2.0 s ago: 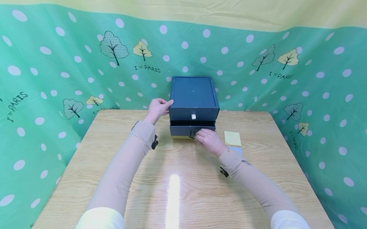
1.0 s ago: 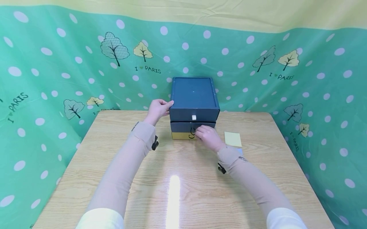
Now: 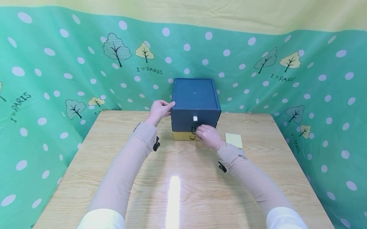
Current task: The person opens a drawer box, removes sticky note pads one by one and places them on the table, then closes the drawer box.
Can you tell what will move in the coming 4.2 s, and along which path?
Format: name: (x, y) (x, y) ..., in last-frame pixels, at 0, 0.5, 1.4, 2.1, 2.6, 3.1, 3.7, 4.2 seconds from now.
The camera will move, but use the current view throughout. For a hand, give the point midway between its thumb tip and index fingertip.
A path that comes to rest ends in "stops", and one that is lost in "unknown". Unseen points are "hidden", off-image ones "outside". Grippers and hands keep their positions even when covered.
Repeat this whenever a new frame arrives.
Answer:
right hand: (194, 135) (195, 135) (195, 140) (196, 143) (192, 140) stops

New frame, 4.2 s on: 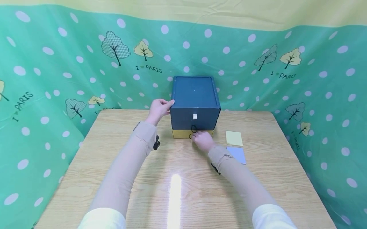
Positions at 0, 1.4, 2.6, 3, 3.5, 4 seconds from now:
yellow drawer with black loop handle: (191, 134) (191, 135) (192, 137) (192, 138) (193, 140) (193, 141)
right hand: (192, 139) (191, 139) (193, 143) (193, 146) (194, 149) (193, 152)

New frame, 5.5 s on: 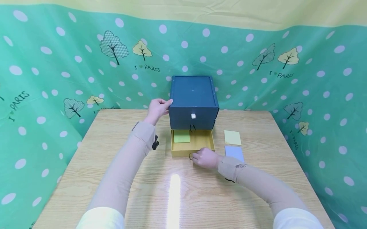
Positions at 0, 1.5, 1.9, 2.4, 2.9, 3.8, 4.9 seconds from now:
yellow drawer with black loop handle: (192, 144) (193, 148) (192, 150) (192, 151) stops
right hand: (193, 158) (193, 167) (192, 172) (192, 174) (192, 177) (194, 179) (190, 153)

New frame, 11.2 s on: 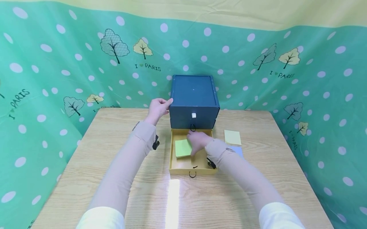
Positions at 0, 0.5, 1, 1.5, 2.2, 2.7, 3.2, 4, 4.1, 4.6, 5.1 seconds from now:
green sticky note pad: (184, 148) (185, 149) (188, 148) (192, 148) (198, 147) (201, 146) (207, 145) (219, 148) (221, 149) (225, 155) (230, 164)
right hand: (187, 148) (189, 148) (191, 149) (195, 148) (201, 147) (206, 145) (212, 144) (224, 148) (225, 149) (230, 155) (236, 163)

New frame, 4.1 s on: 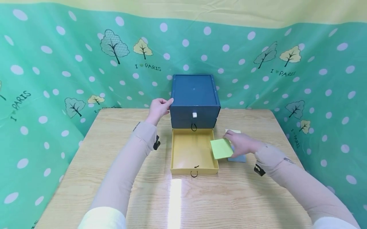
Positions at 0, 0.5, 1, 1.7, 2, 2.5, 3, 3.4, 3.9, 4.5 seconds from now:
green sticky note pad: (222, 148) (226, 154) (232, 164) (237, 171) stops
right hand: (226, 148) (232, 154) (237, 163) (242, 172) (242, 175) (243, 174) (243, 175) (242, 175) (242, 175) (240, 171)

